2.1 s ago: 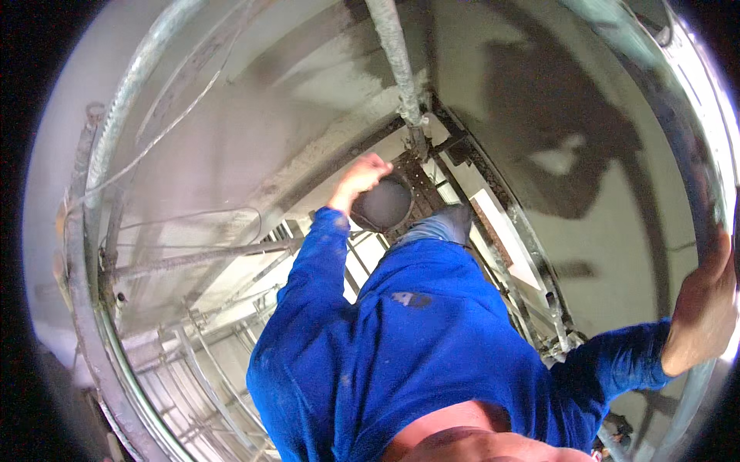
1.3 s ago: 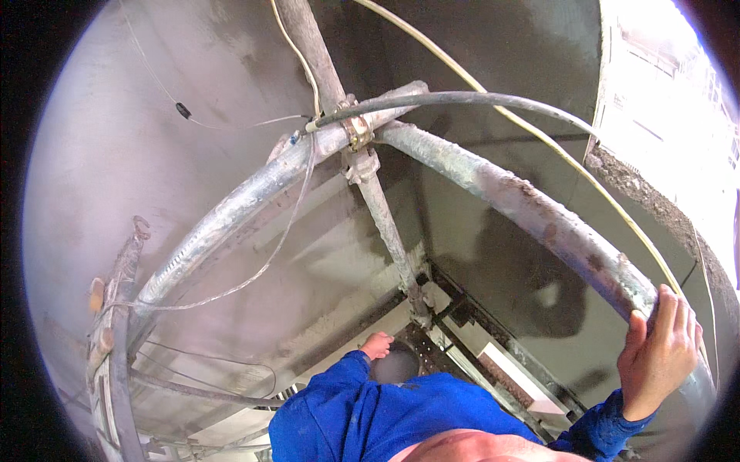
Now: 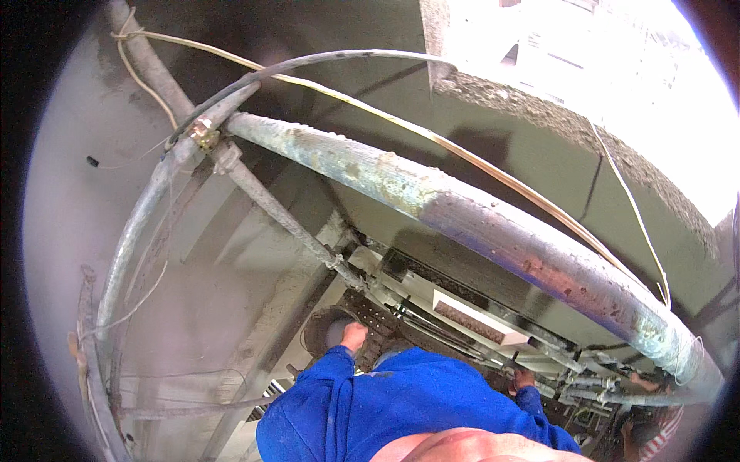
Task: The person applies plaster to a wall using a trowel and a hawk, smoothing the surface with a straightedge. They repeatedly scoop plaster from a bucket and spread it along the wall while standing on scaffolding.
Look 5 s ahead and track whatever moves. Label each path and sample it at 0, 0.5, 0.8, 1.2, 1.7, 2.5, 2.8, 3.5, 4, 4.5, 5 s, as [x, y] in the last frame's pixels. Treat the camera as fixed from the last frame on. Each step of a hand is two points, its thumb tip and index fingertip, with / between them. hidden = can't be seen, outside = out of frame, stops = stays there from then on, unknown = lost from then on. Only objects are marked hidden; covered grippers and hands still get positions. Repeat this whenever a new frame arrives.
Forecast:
left hand: [366, 331]/[365, 333] [386, 282]/[384, 282] [407, 181]/[408, 174] [420, 78]/[431, 52] [421, 78]/[432, 54] [420, 75]/[424, 48] [422, 78]/[416, 49] [428, 122]/[426, 103] [364, 297]/[370, 297] [394, 276]/[396, 275] [458, 260]/[462, 255]
right hand: [516, 370]/[519, 372] [495, 381]/[495, 386] [485, 374]/[485, 380] [469, 384]/[471, 389] [470, 381]/[471, 385] [469, 387]/[470, 389] [463, 392]/[460, 396] [467, 396]/[465, 399] [452, 401]/[448, 404] [465, 383]/[461, 387] [516, 371]/[517, 370]

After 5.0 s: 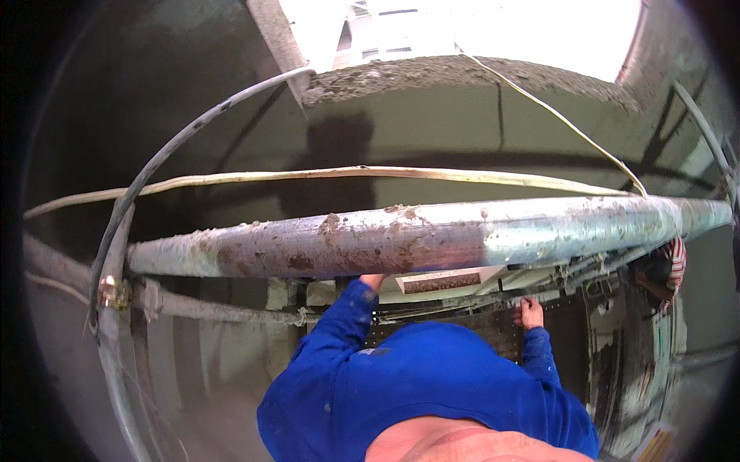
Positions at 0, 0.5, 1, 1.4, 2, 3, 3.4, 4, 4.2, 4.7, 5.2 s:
white electrical cable: [561, 118] [561, 118] [564, 122] [588, 113] [578, 127] [578, 127] [578, 127] hidden hidden hidden hidden
left hand: [413, 249]/[412, 241] [501, 114]/[504, 115] [532, 94]/[535, 94] [547, 73]/[552, 74] [541, 132]/[548, 135] [430, 284]/[430, 274] [411, 300]/[413, 294] [477, 298]/[480, 292] [495, 297]/[492, 297] [580, 361]/[579, 361] unknown
right hand: [522, 301]/[521, 299] [531, 341]/[532, 342] [541, 327]/[540, 329] [546, 329]/[545, 331] [541, 342]/[539, 345] [476, 398]/[472, 402] [478, 407]/[476, 412] [500, 428]/[497, 431] [488, 433]/[485, 435] [401, 418]/[395, 415] [401, 439]/[395, 440]

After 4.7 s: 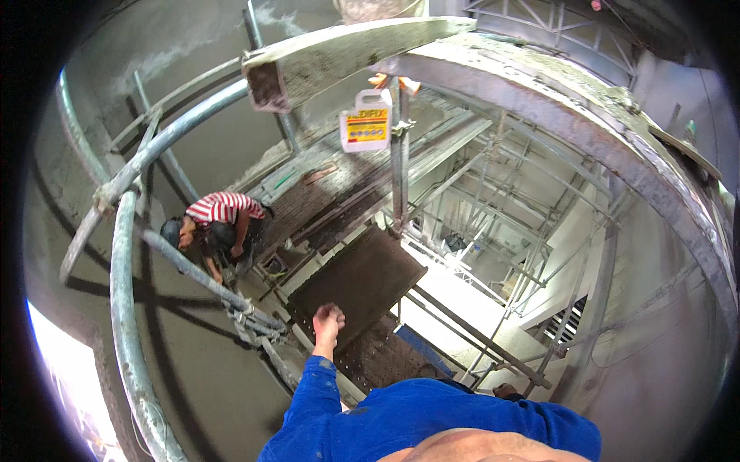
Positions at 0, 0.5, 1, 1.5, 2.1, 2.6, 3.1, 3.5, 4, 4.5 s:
white plastic bucket: [379, 8] [379, 8] outside outside outside [286, 68] [213, 270] [306, 322] [335, 327] [331, 315]
left hand: [334, 306]/[335, 306] [278, 74]/[278, 61] [357, 25]/[361, 16] outside outside unknown
right hand: [494, 386]/[496, 388] [510, 368]/[515, 368] [480, 384]/[480, 389] [455, 395]/[454, 401] [444, 411]/[450, 413] [477, 380]/[477, 380] [508, 367]/[506, 368] [513, 373]/[512, 375] [490, 413]/[491, 415] [451, 404]/[452, 406]

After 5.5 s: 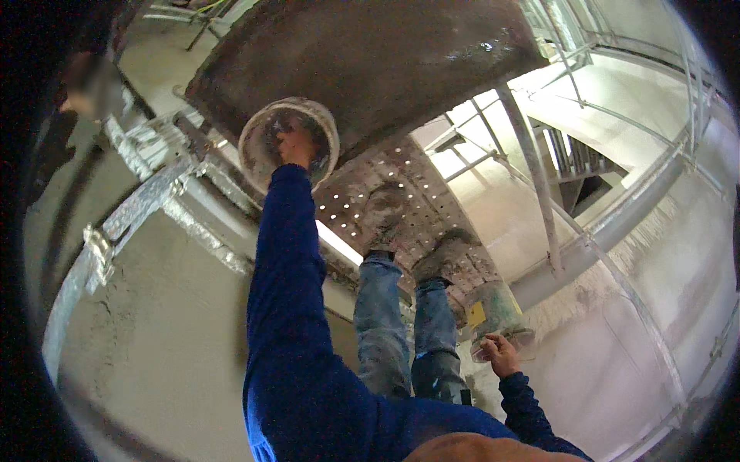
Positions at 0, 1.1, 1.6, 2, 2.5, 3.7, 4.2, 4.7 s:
left hand: [313, 143]/[296, 124] [577, 320]/[595, 283] [621, 304]/[636, 248] [630, 271]/[643, 227] [666, 346]/[690, 300] [513, 400]/[525, 347] outside/[539, 424] [591, 415]/[629, 299]
right hand: [488, 342]/[485, 338] [613, 327]/[609, 302] [605, 408]/[612, 407] outside unknown

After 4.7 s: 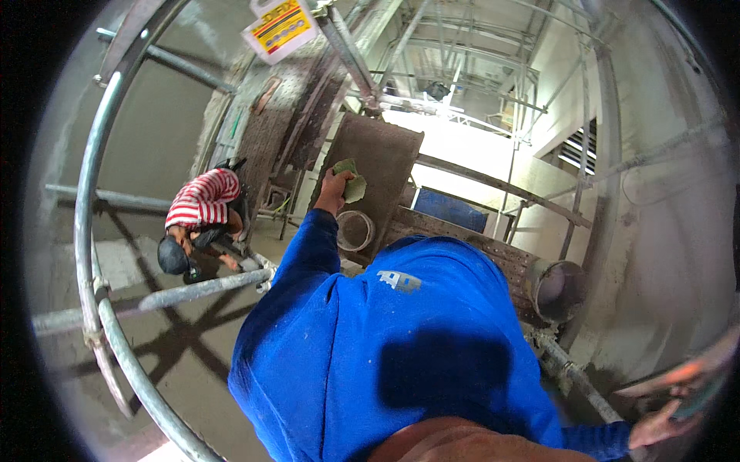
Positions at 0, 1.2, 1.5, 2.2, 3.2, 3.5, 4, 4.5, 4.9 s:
green sponge: [349, 180] [358, 342] [305, 358] [253, 404] [513, 382] [519, 381] [522, 378] hidden hidden
plastering trowel with teal handle: [684, 375] [401, 182] [384, 234] [331, 279] [292, 435] [236, 408] [237, 404] [271, 414] [244, 395]
left hand: [350, 175]/[342, 168] [348, 340]/[342, 335] [303, 352]/[297, 349] [245, 404]/[240, 405] [505, 389]/[510, 393] [512, 389]/[516, 393] [511, 395]/[515, 396] [496, 404]/[499, 408] [494, 406]/[497, 409]
right hand: [674, 390]/[693, 384] [405, 182]/[396, 173] [380, 234]/[376, 228] [322, 282]/[316, 280] [281, 438]/[272, 431] [237, 411]/[235, 405] [225, 405]/[224, 402] [257, 420]/[252, 414] [233, 396]/[231, 391]

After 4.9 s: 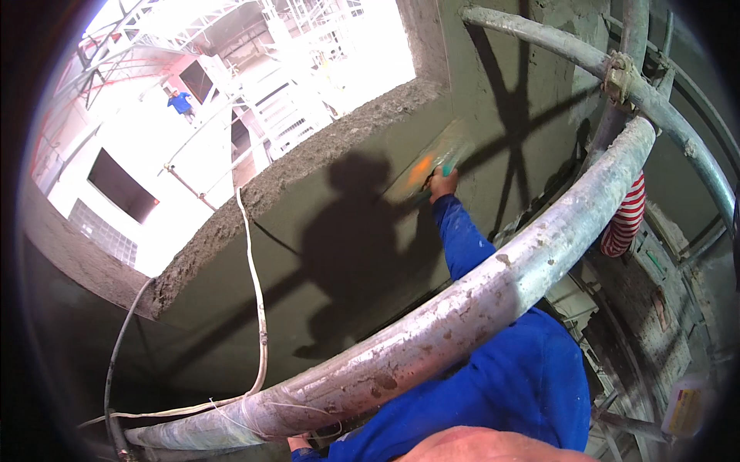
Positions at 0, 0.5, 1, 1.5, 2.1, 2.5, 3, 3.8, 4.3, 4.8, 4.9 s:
plastering trowel with teal handle: [430, 164] [439, 154] [439, 137] [428, 171] [441, 145] [421, 169] [370, 184] [418, 176] [310, 222] [417, 188] [401, 201]
left hand: [296, 403]/[291, 401] [293, 407]/[288, 405] [291, 411]/[286, 409] [300, 404]/[295, 402] [304, 407]/[299, 405] [301, 411]/[297, 408] [302, 428]/[298, 426] [298, 433]/[295, 431] [292, 405]/[289, 402] [289, 403]/[286, 399] [288, 398]/[285, 395]
right hand: [437, 159]/[442, 158] [445, 145]/[446, 147] [442, 147]/[448, 146] [438, 160]/[448, 159] [443, 147]/[448, 149] [420, 169]/[425, 169] [380, 189]/[390, 183] [429, 167]/[429, 168] [314, 234]/[323, 230] [415, 200]/[417, 190] [406, 201]/[409, 193]

